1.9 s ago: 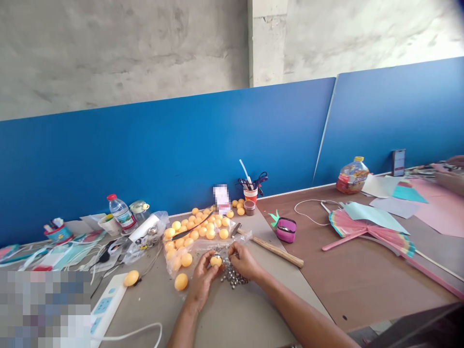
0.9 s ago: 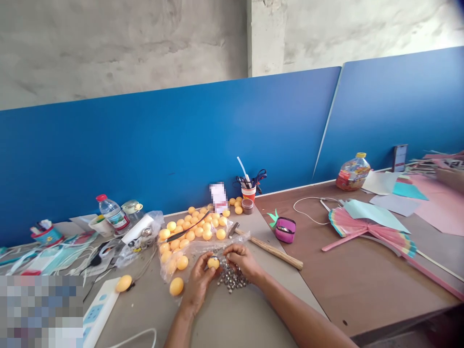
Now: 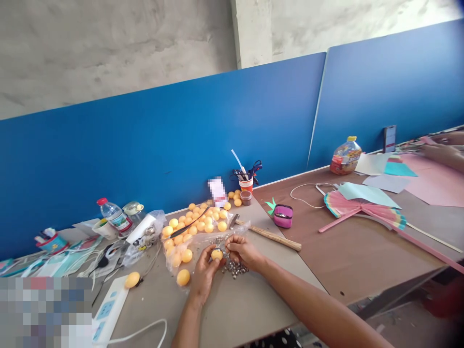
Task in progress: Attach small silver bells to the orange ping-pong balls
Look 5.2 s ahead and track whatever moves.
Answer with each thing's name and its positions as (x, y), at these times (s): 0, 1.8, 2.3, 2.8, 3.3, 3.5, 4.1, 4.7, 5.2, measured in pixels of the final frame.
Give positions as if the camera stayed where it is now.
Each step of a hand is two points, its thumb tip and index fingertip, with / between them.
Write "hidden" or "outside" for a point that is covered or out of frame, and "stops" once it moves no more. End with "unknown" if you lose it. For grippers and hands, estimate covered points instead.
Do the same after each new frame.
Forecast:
small silver bell: (225, 245) (222, 251) (222, 251) (223, 252) (223, 253) (223, 253) (224, 254) hidden hidden
right hand: (227, 246)/(227, 245) (222, 254)/(225, 254) (224, 255)/(224, 256) (224, 256)/(225, 256) (226, 256)/(225, 257) (226, 256)/(225, 256) (228, 257)/(228, 255) (239, 226)/(241, 229) (227, 249)/(229, 249)

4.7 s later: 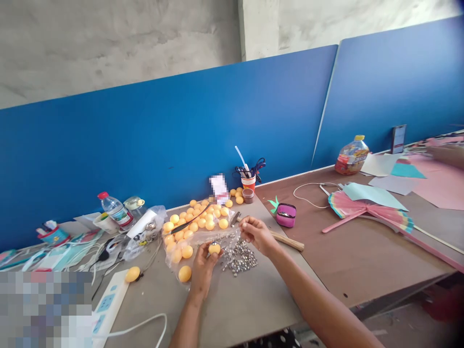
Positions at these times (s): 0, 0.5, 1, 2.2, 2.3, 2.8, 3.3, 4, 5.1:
orange ping-pong ball with silver bells: (214, 248) (215, 249) (216, 249) (216, 250) (215, 250) (209, 248) (206, 250) (203, 252) (208, 251)
wooden-handled hammer: (270, 233) (270, 233) (270, 233) (266, 230) (262, 224) (242, 236) (241, 240) stops
right hand: (241, 224)/(243, 227) (229, 247)/(231, 247) (233, 239)/(232, 237) (259, 224)/(255, 225) (252, 220)/(252, 221) (236, 239)/(236, 238) (235, 242)/(234, 243) stops

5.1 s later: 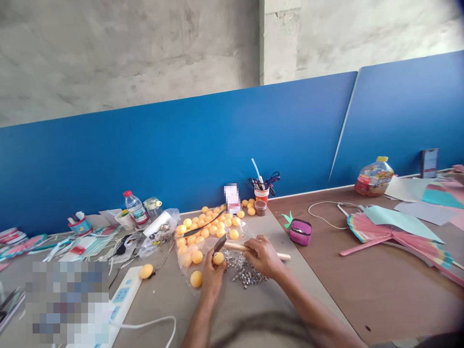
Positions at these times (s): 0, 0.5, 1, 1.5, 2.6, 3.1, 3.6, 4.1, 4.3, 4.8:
orange ping-pong ball with silver bells: (218, 258) (219, 259) (219, 259) (219, 260) (221, 257) (228, 259) (229, 260) stops
wooden-handled hammer: (252, 250) (253, 252) (279, 242) (284, 245) stops
right hand: (245, 253)/(245, 254) (245, 254)/(244, 255) (268, 236)/(266, 236) (274, 239)/(272, 238) (253, 261)/(248, 264) (239, 262)/(238, 262) stops

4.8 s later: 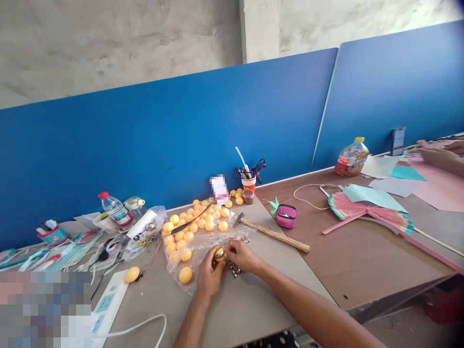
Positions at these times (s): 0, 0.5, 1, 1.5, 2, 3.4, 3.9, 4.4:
right hand: (229, 255)/(227, 256) (228, 250)/(227, 252) (235, 264)/(230, 266) (235, 253)/(231, 251) (227, 251)/(227, 249) (229, 256)/(226, 255) (228, 256)/(227, 253) (238, 231)/(238, 232)

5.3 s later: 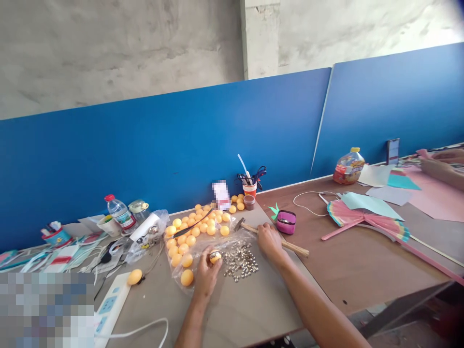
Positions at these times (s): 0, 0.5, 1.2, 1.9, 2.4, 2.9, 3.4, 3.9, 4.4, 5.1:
wooden-handled hammer: (273, 239) (247, 240) (245, 250) (244, 246) (253, 238) (273, 238) stops
left hand: (219, 257)/(213, 247) (218, 255)/(213, 248) (219, 258)/(216, 253) (218, 255)/(214, 250) (209, 250)/(211, 248) (216, 256)/(210, 247) (222, 258)/(218, 248) (223, 256)/(219, 249) (222, 257)/(216, 246) (226, 263)/(221, 249)
right hand: (264, 233)/(260, 233) (241, 241)/(240, 244) (236, 249)/(236, 255) (237, 247)/(238, 253) (242, 235)/(241, 235) (258, 230)/(259, 231) (250, 229)/(246, 227) (240, 248)/(236, 252) (238, 265)/(232, 265) (237, 257)/(230, 258)

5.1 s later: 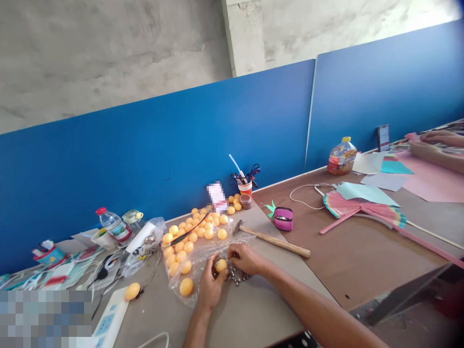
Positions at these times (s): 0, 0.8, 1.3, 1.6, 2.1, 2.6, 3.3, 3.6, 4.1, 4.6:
left hand: (225, 268)/(219, 254) (226, 271)/(222, 256) (226, 271)/(222, 255) (226, 272)/(223, 256) (226, 272)/(224, 257) (227, 274)/(225, 258) (227, 274)/(227, 259) (228, 274)/(227, 259) (220, 263)/(217, 253) (218, 261)/(215, 253)

